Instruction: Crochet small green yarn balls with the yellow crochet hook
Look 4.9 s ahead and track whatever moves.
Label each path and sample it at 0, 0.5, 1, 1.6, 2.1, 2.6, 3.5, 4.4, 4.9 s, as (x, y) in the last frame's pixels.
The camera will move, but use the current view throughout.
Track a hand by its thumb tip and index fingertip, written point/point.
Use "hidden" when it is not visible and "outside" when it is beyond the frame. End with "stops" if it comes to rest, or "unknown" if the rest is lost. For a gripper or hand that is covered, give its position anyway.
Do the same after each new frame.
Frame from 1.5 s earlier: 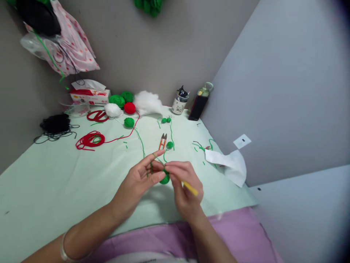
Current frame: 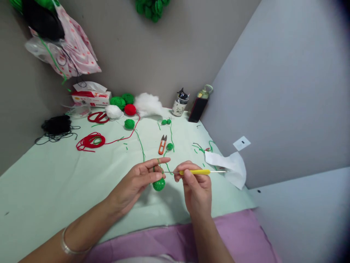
yellow crochet hook: (196, 172) (199, 177) (197, 172) (194, 176) (188, 175) (199, 174) (189, 172) (170, 166) (123, 142)
small green crocheted ball: (159, 183) (157, 184) (162, 184) (162, 182) (165, 186) (157, 181) (162, 185) (146, 169) (118, 134)
orange thread snips: (162, 145) (162, 145) (162, 145) (162, 145) (162, 145) (162, 145) (162, 145) (162, 145) (145, 155)
thin green yarn strand: (143, 151) (142, 151) (141, 153) (141, 154) (143, 155) (142, 154) (143, 154) (135, 141) (130, 146)
left hand: (166, 172)/(170, 159) (165, 172)/(171, 161) (167, 174)/(171, 161) (167, 173)/(167, 155) (168, 175)/(169, 158) (165, 168)/(168, 160) (169, 173)/(169, 165) (153, 152)/(150, 154) (118, 122)/(117, 125)
right hand: (184, 169)/(178, 171) (184, 173)/(178, 173) (188, 170)/(181, 173) (178, 173)/(171, 173) (177, 171)/(171, 170) (185, 170)/(178, 168) (178, 169)/(171, 169) (162, 162)/(158, 151) (150, 152)/(154, 152)

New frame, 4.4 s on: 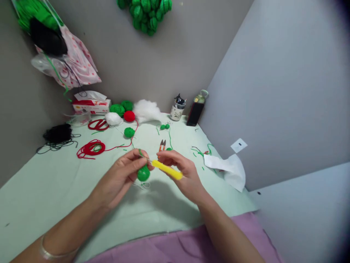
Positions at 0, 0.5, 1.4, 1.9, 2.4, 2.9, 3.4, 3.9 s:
yellow crochet hook: (167, 170) (124, 151) (120, 161) (127, 166) (131, 163) (162, 141) (150, 166) (150, 166)
small green crocheted ball: (143, 173) (116, 140) (111, 148) (121, 155) (125, 154) (133, 166) (134, 168) (135, 170)
orange thread snips: (162, 146) (144, 160) (156, 152) (147, 156) (144, 156) (171, 147) hidden hidden
thin green yarn strand: (133, 147) (128, 152) (128, 148) (129, 149) (131, 150) (132, 151) (131, 172) (133, 176)
left hand: (150, 157)/(147, 159) (117, 129)/(116, 132) (109, 138)/(108, 145) (121, 144)/(122, 151) (128, 143)/(127, 149) (144, 156)/(142, 158) (146, 157)/(144, 162) (147, 163)/(145, 167)
right hand: (159, 166)/(155, 156) (149, 157)/(153, 157) (160, 153)/(153, 151) (141, 158)/(138, 153) (142, 157)/(137, 156) (162, 138)/(160, 143) (146, 159)/(143, 153) (150, 155)/(147, 165)

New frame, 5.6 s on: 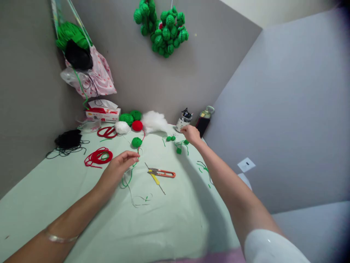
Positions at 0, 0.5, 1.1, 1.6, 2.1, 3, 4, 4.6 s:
thin green yarn strand: (129, 180) (130, 183) (132, 183) (132, 185) (130, 185) (135, 194) (142, 193) (144, 194)
left hand: (140, 158)/(139, 157) (138, 161)/(139, 162) (141, 161)/(142, 163) (142, 162)/(143, 165) (142, 161)/(142, 162) (152, 170)/(148, 175) (156, 176)/(158, 178) (159, 178)/(159, 180)

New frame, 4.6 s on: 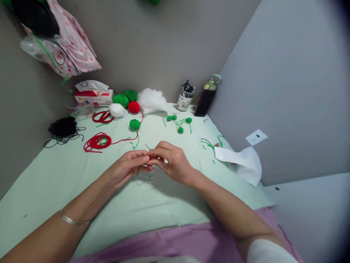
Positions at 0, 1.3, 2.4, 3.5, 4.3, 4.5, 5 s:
thin green yarn strand: (139, 174) (143, 174) (143, 175) (140, 174) (137, 171) (138, 175) (133, 169)
left hand: (154, 157)/(156, 159) (152, 159)/(158, 158) (153, 160)/(157, 161) (153, 153)/(151, 159) (150, 152)/(148, 156) (150, 152)/(147, 155) (142, 143)/(142, 149)
right hand: (149, 160)/(146, 156) (148, 162)/(147, 158) (149, 163)/(149, 162) (148, 158)/(148, 151) (148, 154)/(151, 154) (151, 148)/(152, 152) (162, 153)/(159, 153)

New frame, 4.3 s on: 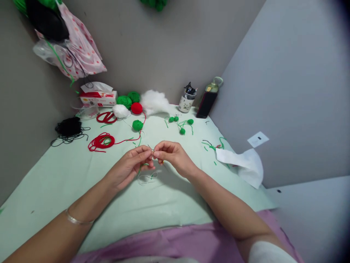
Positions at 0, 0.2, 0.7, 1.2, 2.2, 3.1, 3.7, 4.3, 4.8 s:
orange thread snips: (161, 161) (161, 158) (162, 152) (160, 146) (155, 156) (161, 166) (162, 149) (164, 147) (158, 152)
left hand: (154, 152)/(152, 156) (154, 152)/(151, 155) (146, 143)/(146, 149) (146, 145)/(141, 144) (148, 148)/(145, 149) (151, 155)/(149, 158) (147, 146)/(144, 147) (156, 154)/(153, 155) (148, 148)/(145, 149)
right hand: (152, 154)/(155, 154) (155, 148)/(156, 152) (164, 153)/(162, 154) (161, 147)/(153, 149) (152, 158)/(148, 161) (156, 160)/(152, 174) (160, 146)/(154, 154) (154, 152)/(158, 154) (158, 148)/(153, 160)

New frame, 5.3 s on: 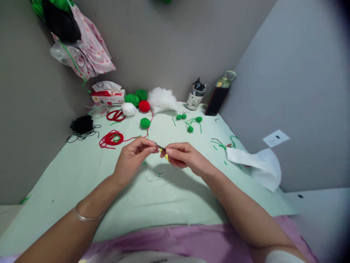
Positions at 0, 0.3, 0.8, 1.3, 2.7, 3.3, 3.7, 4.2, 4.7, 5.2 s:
yellow crochet hook: (165, 156) (165, 156) (165, 156) (165, 156) (165, 156) (165, 156) (165, 156) (165, 156) (166, 155) (175, 146)
orange thread snips: (166, 150) (166, 150) (166, 153) (172, 164) (171, 148) (172, 148) (171, 148) (176, 142) (192, 136) (192, 136)
thin green yarn strand: (145, 165) (145, 165) (145, 165) (148, 167) (149, 173) (149, 171) (147, 170) stops
left hand: (157, 147)/(155, 147) (157, 145)/(156, 147) (158, 146)/(153, 144) (159, 153)/(155, 152) (165, 153)/(161, 156) (165, 152)/(160, 152) (165, 151)/(160, 151) (163, 150)/(158, 150) (159, 147)/(155, 147) (163, 150)/(159, 148)
right hand: (165, 149)/(162, 158) (164, 149)/(162, 159) (163, 151)/(161, 160) (164, 156)/(162, 169) (162, 152)/(165, 156) (163, 147)/(166, 157) (163, 147)/(165, 158) (168, 143)/(169, 147) (168, 153)/(168, 152) (168, 147)/(167, 148)

